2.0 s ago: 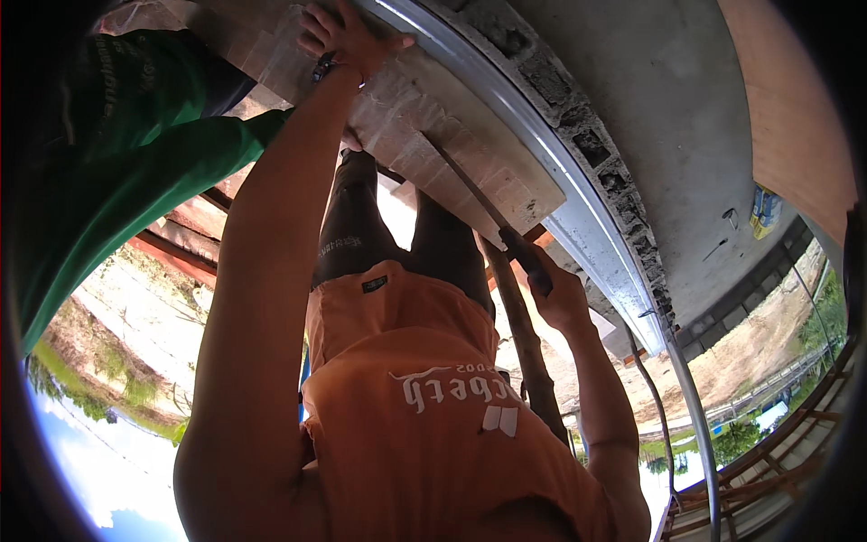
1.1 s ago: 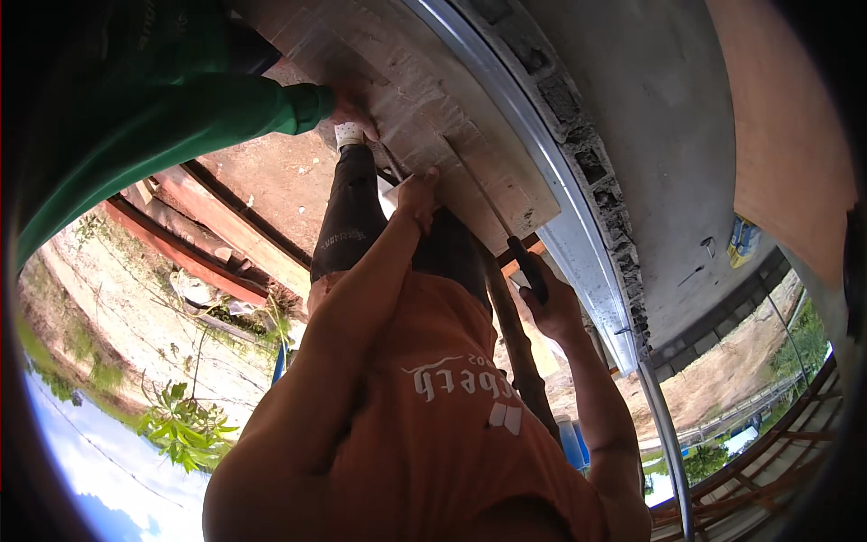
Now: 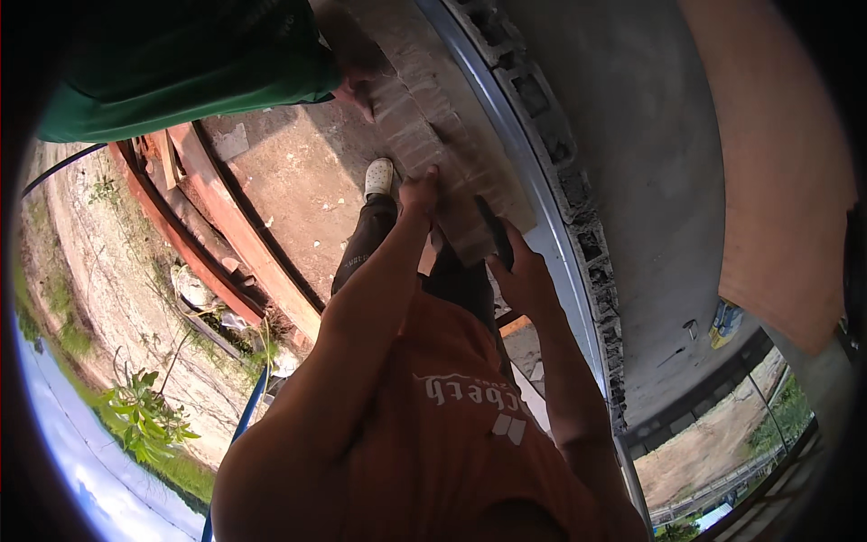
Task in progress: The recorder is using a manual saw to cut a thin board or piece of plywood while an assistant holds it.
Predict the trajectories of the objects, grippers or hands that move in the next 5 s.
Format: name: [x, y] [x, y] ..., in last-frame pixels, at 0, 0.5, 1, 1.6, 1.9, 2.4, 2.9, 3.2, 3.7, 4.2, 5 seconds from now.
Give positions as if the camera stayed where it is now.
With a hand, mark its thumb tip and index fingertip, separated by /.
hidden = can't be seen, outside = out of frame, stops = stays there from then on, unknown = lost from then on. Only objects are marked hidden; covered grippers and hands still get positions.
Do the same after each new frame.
hand saw with black handle: [477, 198] [478, 184] [486, 222] [476, 181] [517, 279] [505, 265] [486, 235] [518, 279] [482, 217] [482, 198] [458, 172]
left hand: [435, 164]/[421, 174] [438, 168]/[425, 177] [435, 168]/[422, 176] [442, 164]/[430, 171] [432, 170]/[419, 177] [429, 168]/[418, 175] [429, 167]/[416, 175] [441, 174]/[432, 187] [438, 175]/[437, 188] [444, 172]/[431, 188] [437, 171]/[429, 184]
right hand: [489, 261]/[502, 221] [490, 242]/[502, 215] [498, 267]/[506, 237] [482, 228]/[492, 204] [521, 323]/[530, 291] [514, 312]/[524, 280] [499, 290]/[511, 257] [526, 339]/[538, 307] [493, 267]/[503, 238] [492, 251]/[501, 222] [456, 198]/[469, 179]

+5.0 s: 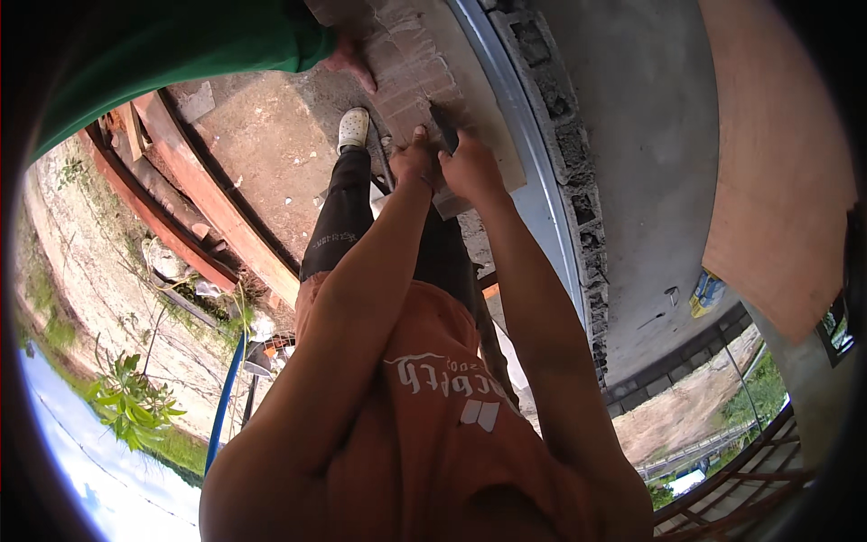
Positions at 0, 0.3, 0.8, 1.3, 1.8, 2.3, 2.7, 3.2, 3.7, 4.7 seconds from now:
hand saw with black handle: [442, 123] [444, 135] [446, 147] [511, 282] [458, 165] [459, 181] [481, 223] [484, 247] [499, 275] [489, 250]
left hand: [418, 121]/[408, 135] [425, 134]/[415, 147] [417, 133]/[410, 143] [416, 133]/[403, 145] [427, 135]/[413, 148] [435, 159]/[415, 155] [428, 154]/[406, 151] [424, 149]/[401, 147] [424, 151]/[397, 152] [428, 155]/[404, 153]
right hand: [439, 152]/[454, 131] [447, 179]/[463, 149] [449, 187]/[462, 160] [515, 349]/[537, 310] [465, 220]/[479, 186] [472, 245]/[486, 208] [493, 278]/[502, 244] [492, 291]/[501, 257] [505, 321]/[517, 282] [500, 310]/[512, 274]

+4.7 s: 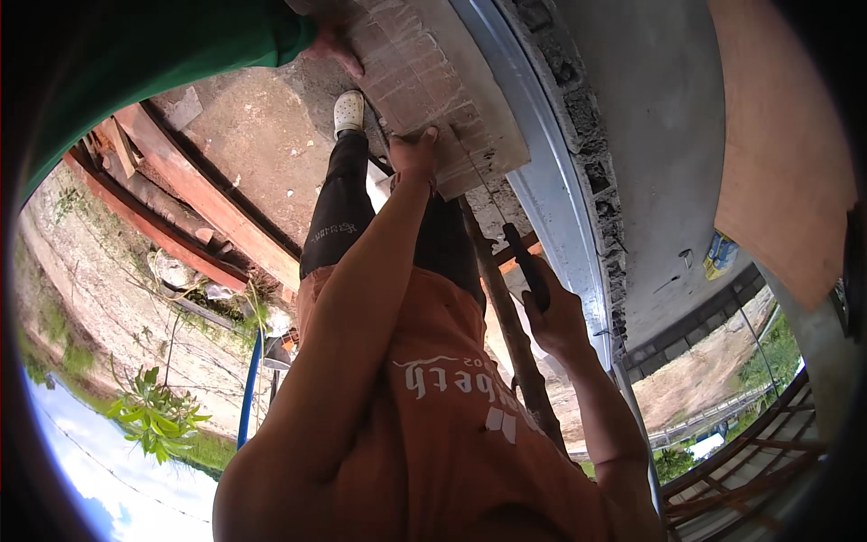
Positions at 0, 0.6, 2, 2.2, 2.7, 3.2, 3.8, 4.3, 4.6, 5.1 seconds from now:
hand saw with black handle: [508, 228] [488, 173] [479, 178] [519, 253] [467, 172] [493, 167] [501, 172] [521, 242] [477, 132] [484, 144]
left hand: [435, 129]/[409, 129] [457, 156]/[440, 159] [429, 108]/[412, 108] [433, 114]/[416, 118] [434, 116]/[419, 116] [452, 117]/[436, 117] [443, 120]/[425, 121] [439, 119]/[420, 122] [451, 117]/[433, 120] [460, 122]/[444, 124]
right hand: [523, 291]/[533, 252] [495, 221]/[505, 191] [490, 250]/[506, 209] [525, 320]/[542, 275] [478, 232]/[493, 191] [502, 240]/[523, 195] [513, 233]/[525, 215] [533, 329]/[552, 284] [478, 166]/[492, 137] [485, 197]/[504, 153]

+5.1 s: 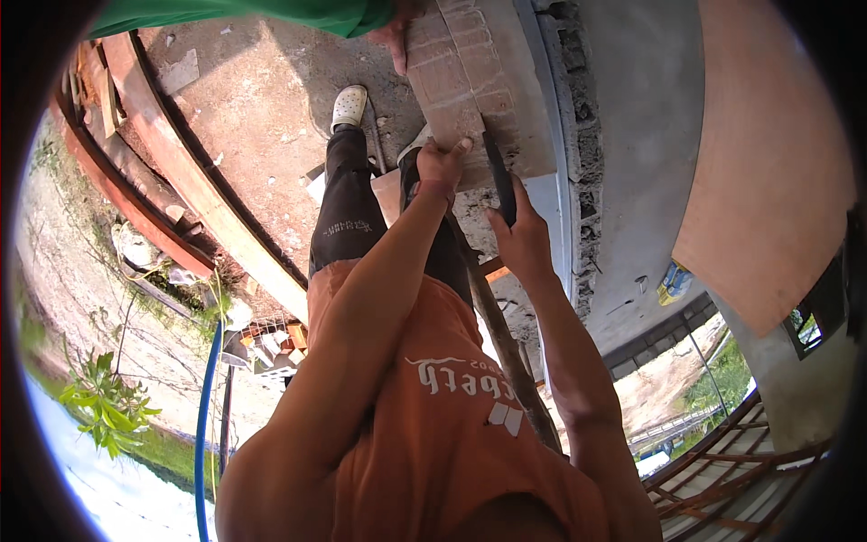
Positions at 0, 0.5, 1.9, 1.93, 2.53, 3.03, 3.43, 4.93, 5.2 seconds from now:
hand saw with black handle: [496, 160] [474, 154] [436, 130] [439, 132] [472, 140] [475, 77] [530, 224] [494, 191] [522, 262]
left hand: [463, 136]/[445, 135] [464, 97]/[453, 75] [488, 83]/[496, 50] [488, 82]/[496, 49] [465, 81]/[455, 45] [451, 145]/[426, 138] [457, 140]/[427, 133] [438, 141]/[424, 147] [437, 140]/[425, 146]
right hand: [490, 207]/[512, 170] [472, 195]/[488, 166] [431, 180]/[450, 143] [435, 182]/[454, 144] [473, 178]/[484, 148] [481, 106]/[505, 74] [544, 299]/[562, 255] [504, 265]/[517, 233] [531, 319]/[541, 289]

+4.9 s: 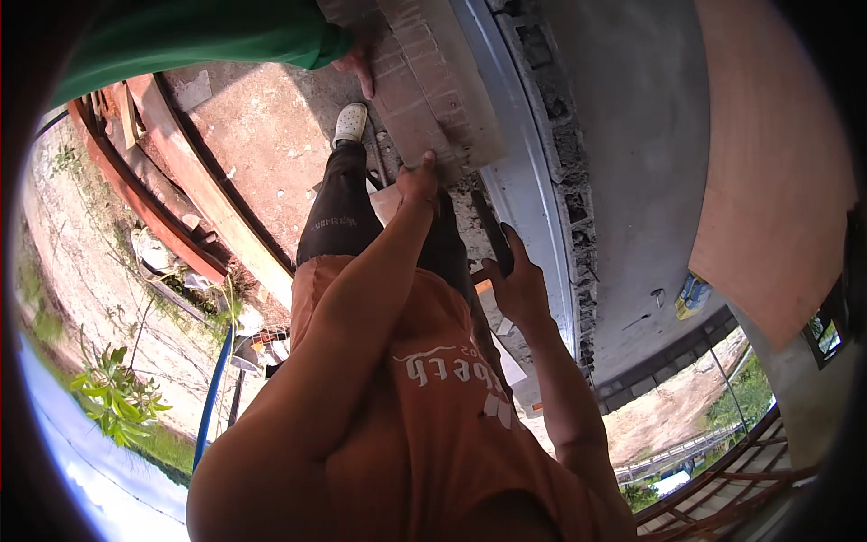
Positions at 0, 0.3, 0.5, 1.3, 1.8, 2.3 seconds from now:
hand saw with black handle: [478, 199] [509, 270] [490, 233] [499, 275] [458, 173] [501, 281]
right hand: [489, 273]/[504, 241] [518, 330]/[529, 299] [503, 289]/[513, 262] [509, 341]/[522, 306] [464, 214]/[476, 189] [509, 342]/[520, 306]

